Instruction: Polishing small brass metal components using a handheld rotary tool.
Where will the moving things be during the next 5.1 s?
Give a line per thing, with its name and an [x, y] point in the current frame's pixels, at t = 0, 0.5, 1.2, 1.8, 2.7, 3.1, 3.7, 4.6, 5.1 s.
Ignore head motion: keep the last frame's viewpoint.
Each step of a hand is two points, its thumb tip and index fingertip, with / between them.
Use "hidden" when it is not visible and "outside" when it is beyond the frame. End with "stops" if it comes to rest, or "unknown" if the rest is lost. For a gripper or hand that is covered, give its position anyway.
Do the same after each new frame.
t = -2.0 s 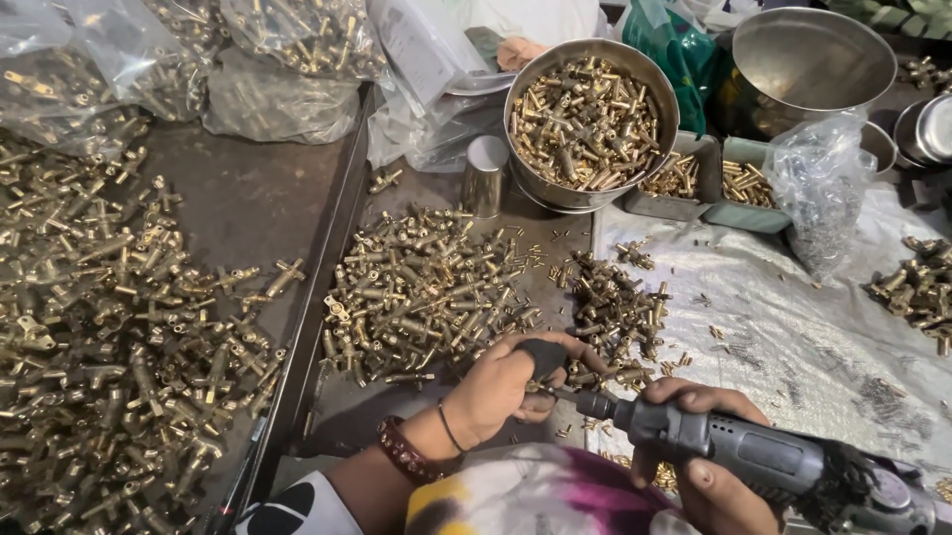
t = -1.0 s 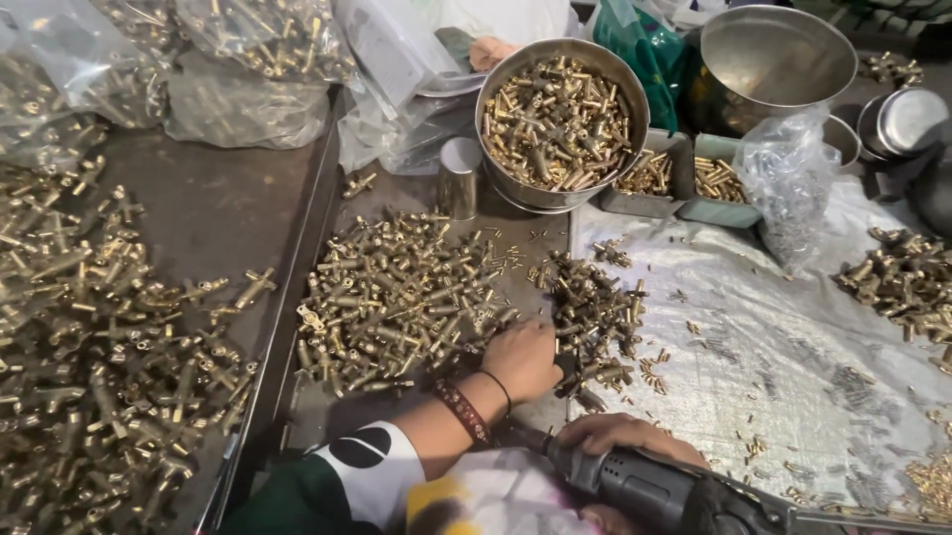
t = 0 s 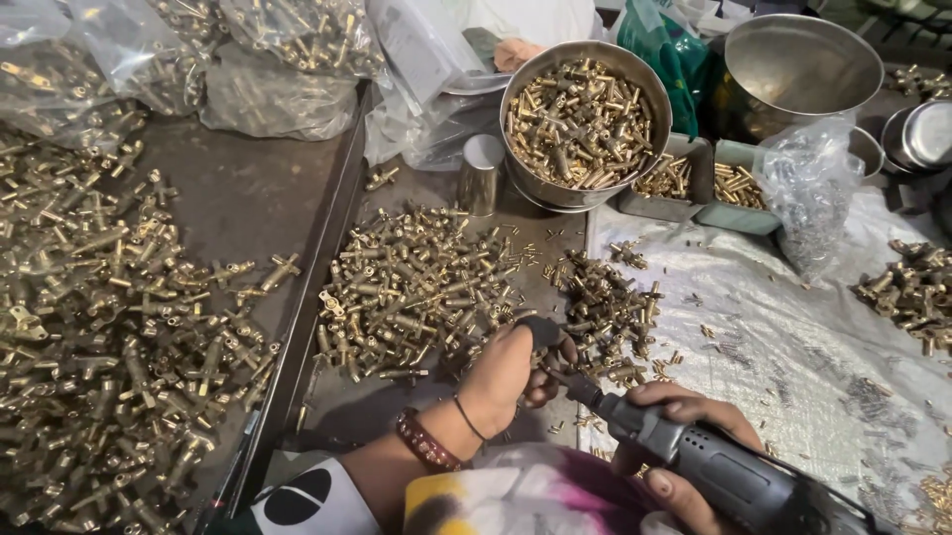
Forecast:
grey handheld rotary tool: [729, 476] [750, 457] [740, 453] [661, 485] [679, 471] [750, 471] [747, 446] [735, 451] [655, 481]
handful of small brass components: hidden hidden hidden hidden [521, 349] [549, 359] [548, 356] hidden hidden
left hand: [547, 330]/[565, 360] [550, 327]/[574, 351] [537, 330]/[553, 334] [565, 342]/[590, 321] [535, 318]/[540, 330] [549, 331]/[569, 342] [549, 315]/[574, 349] [499, 306]/[509, 295] [573, 351]/[591, 340]
right hand: [648, 470]/[672, 415] [691, 460]/[692, 398] [676, 464]/[677, 403] [585, 490]/[600, 441] [603, 474]/[615, 422] [671, 465]/[691, 409] [701, 459]/[697, 394] [658, 455]/[667, 402] [583, 480]/[605, 435]

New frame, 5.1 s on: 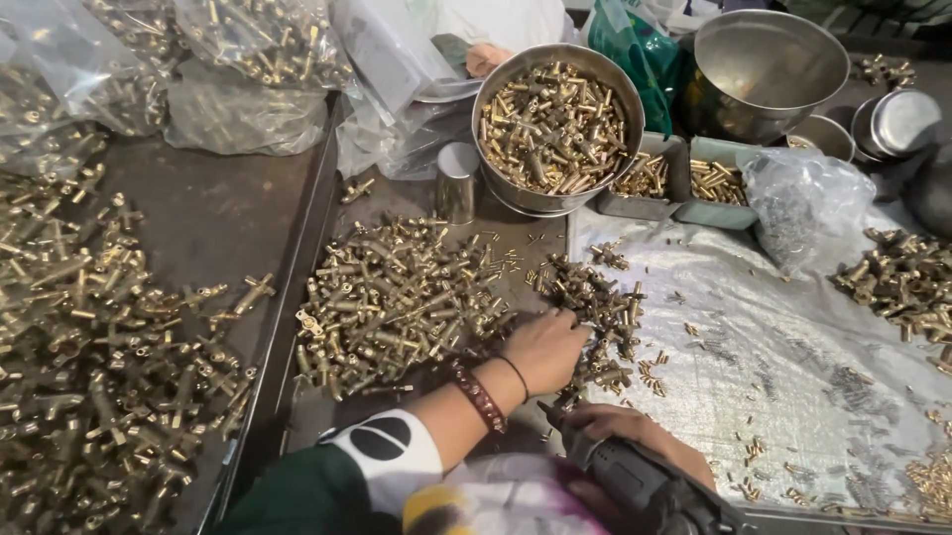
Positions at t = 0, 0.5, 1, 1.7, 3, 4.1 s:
grey handheld rotary tool: [643, 481] [657, 476] [731, 464] [730, 457] [687, 488] [705, 476]
handful of small brass components: hidden [566, 344] [520, 366] [533, 363] hidden hidden
left hand: [559, 353]/[577, 340] [559, 333]/[579, 319] [521, 330]/[534, 350] [528, 329]/[552, 349] [457, 289]/[450, 268] [544, 347]/[545, 334]
right hand: [572, 485]/[591, 438] [585, 479]/[602, 429] [643, 466]/[665, 410] [656, 467]/[670, 408] [608, 492]/[630, 438] [626, 474]/[648, 425]

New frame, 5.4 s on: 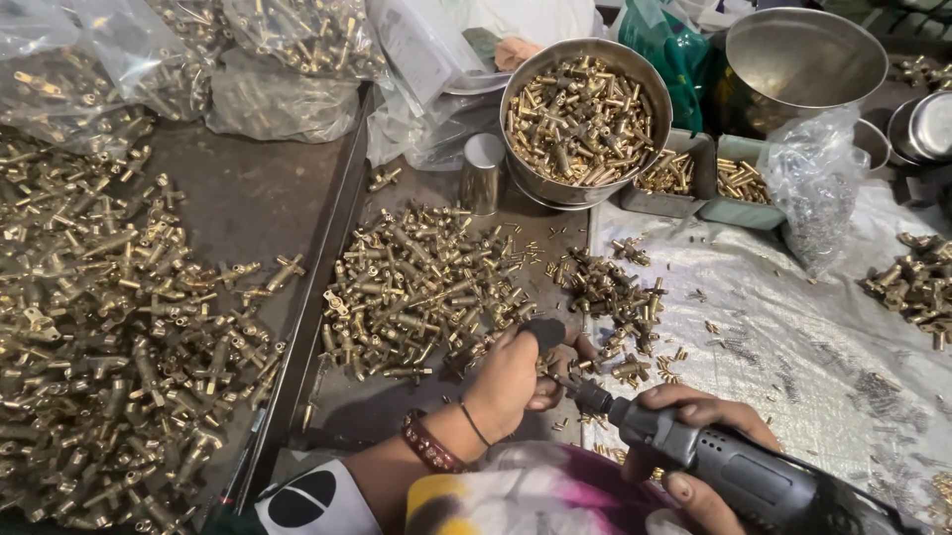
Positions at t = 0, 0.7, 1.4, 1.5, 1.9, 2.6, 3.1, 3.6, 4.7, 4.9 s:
grey handheld rotary tool: [751, 470] [690, 512] [692, 512] [697, 494] [657, 466] [673, 464] [764, 474] [768, 456] stops
handful of small brass components: hidden hidden hidden hidden hidden [565, 350] [559, 361] [550, 356] [550, 378] [553, 380]
left hand: [560, 325]/[583, 355] [572, 344]/[598, 373] [554, 341]/[564, 362] [499, 309]/[499, 318] [548, 347]/[552, 333] [563, 336]/[573, 324] [561, 328]/[577, 346] [551, 315]/[574, 346] [540, 340]/[578, 342] [547, 349]/[584, 347]
right hand: [666, 478]/[686, 420] [625, 513]/[645, 476] [616, 507]/[643, 470] [613, 494]/[638, 448] [622, 465]/[611, 414] [613, 466]/[626, 421] [677, 473]/[713, 407] [701, 467]/[709, 402] [710, 469]/[710, 399] [709, 471]/[707, 399]

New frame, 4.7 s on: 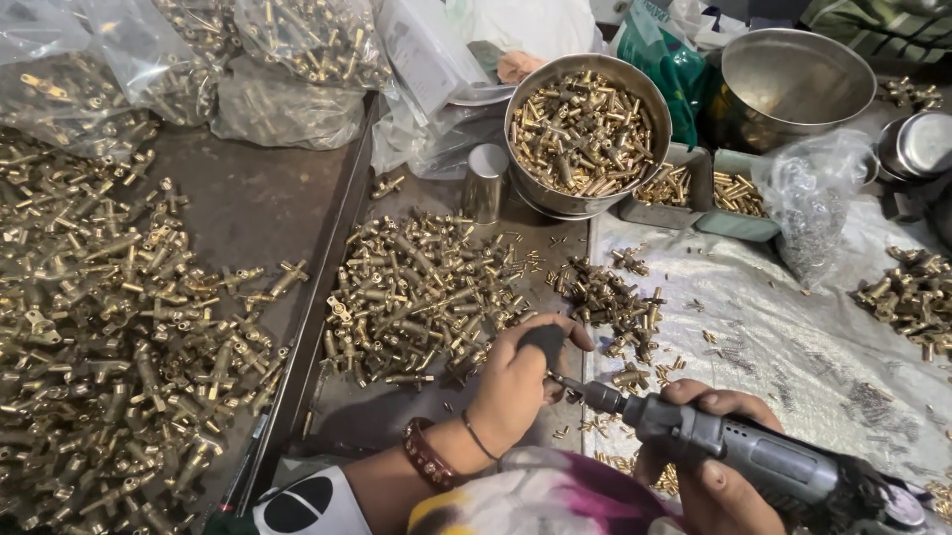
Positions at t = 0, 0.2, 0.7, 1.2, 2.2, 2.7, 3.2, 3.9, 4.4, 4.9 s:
grey handheld rotary tool: [773, 458] [774, 462] [778, 459] [770, 448] [837, 467] [769, 471] [751, 461] stops
handful of small brass components: hidden hidden hidden hidden [598, 398] [597, 404] [563, 364] stops
left hand: [545, 344]/[582, 346] [551, 353]/[589, 352] [565, 329]/[591, 356] [563, 347]/[600, 356] [506, 298]/[512, 272] [567, 402]/[577, 400] [570, 335]/[581, 325] [563, 341]/[580, 368] [560, 338]/[576, 362] [561, 332]/[582, 362]
right hand: [714, 472]/[712, 403] [712, 474]/[710, 403] [731, 475]/[721, 404] [732, 462]/[715, 395] [776, 451]/[789, 416] [702, 462]/[721, 410] [685, 458]/[702, 406] [681, 459]/[696, 403] [672, 460]/[692, 404] [680, 458]/[697, 402]

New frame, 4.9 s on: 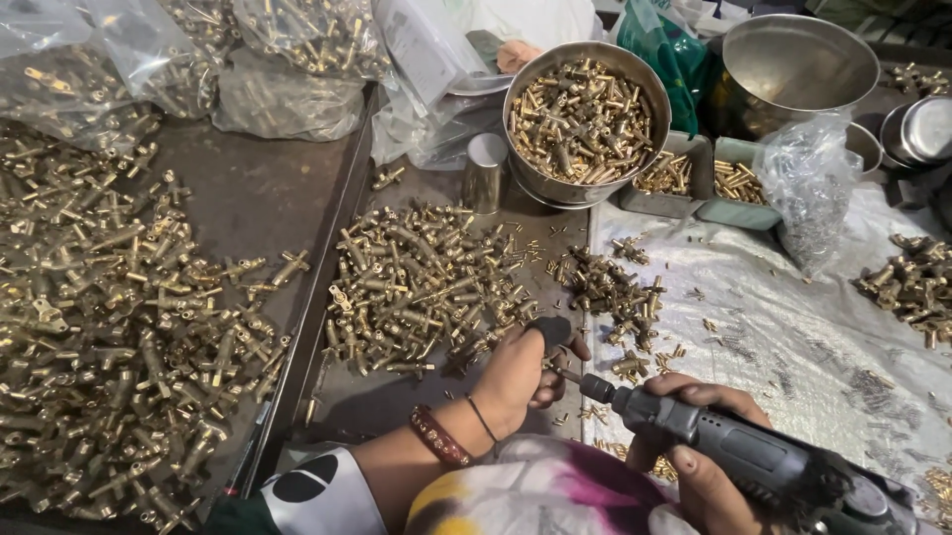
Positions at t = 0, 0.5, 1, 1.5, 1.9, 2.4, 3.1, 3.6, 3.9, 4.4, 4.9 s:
grey handheld rotary tool: [747, 449] [752, 447] [754, 451] [820, 442] [824, 479] [797, 476] [763, 467] [777, 467] [753, 490] [702, 508] [732, 496]
handful of small brass components: hidden hidden [632, 370] [632, 370] [640, 370] [620, 368] [557, 359] [559, 353] [557, 362] [553, 379] hidden
left hand: [559, 326]/[580, 356] [555, 323]/[582, 348] [562, 336]/[593, 351] [444, 243]/[443, 213] [617, 392]/[635, 352] [605, 371]/[623, 363] [564, 329]/[587, 356] [567, 319]/[589, 353] [574, 334]/[593, 360] [575, 339]/[594, 370] [540, 337]/[567, 344]
right hand: [677, 451]/[694, 395] [692, 452]/[699, 392] [696, 460]/[697, 398] [787, 432]/[798, 404] [758, 462]/[789, 420] [725, 458]/[751, 415] [683, 461]/[702, 404] [708, 468]/[721, 408] [663, 489]/[695, 434] [643, 511]/[661, 472] [646, 499]/[669, 445]

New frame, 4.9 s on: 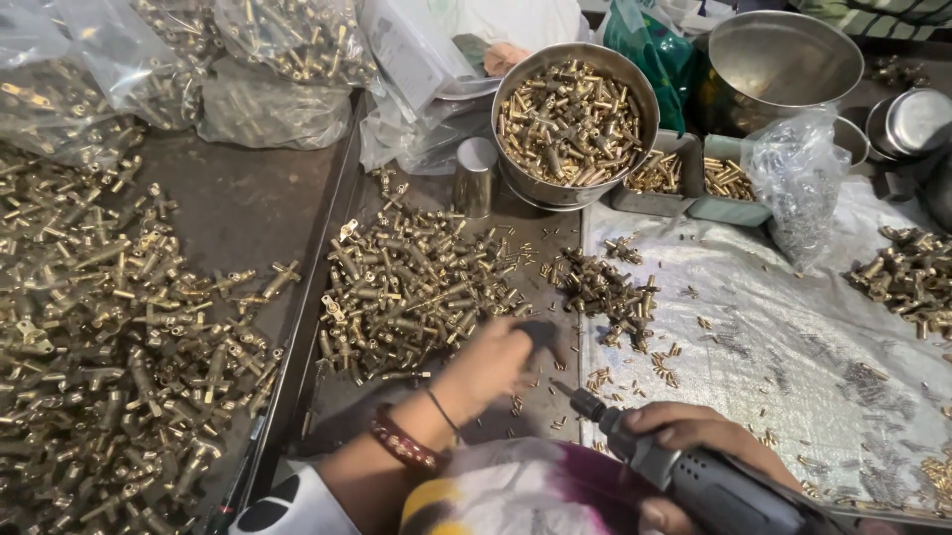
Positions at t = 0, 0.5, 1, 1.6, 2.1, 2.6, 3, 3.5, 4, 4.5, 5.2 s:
grey handheld rotary tool: [721, 490] [696, 478] [705, 476] [684, 474] [695, 486] [710, 476] [719, 479] [718, 475] [715, 471] [744, 470] [758, 459]
handful of small brass components: hidden [587, 275] [604, 281] [582, 346] [575, 324] [559, 358] [563, 368] [579, 369] [571, 362] stops
left hand: [529, 337]/[556, 343] [517, 287]/[522, 266] [595, 303]/[602, 273] [562, 365]/[575, 342] [580, 304]/[598, 297] [574, 326]/[585, 332] [570, 332]/[588, 352] [588, 343]/[596, 370] [580, 335]/[590, 364] [575, 319]/[593, 353] [571, 315]/[596, 348]
right hand: [637, 497]/[658, 442] [623, 483]/[645, 433] [633, 476]/[657, 428] [611, 482]/[630, 430] [620, 487]/[641, 436] [637, 478]/[663, 428] [639, 478]/[668, 426] [641, 472]/[668, 425] [640, 469]/[668, 421] [667, 468]/[694, 415] [688, 461]/[703, 407]

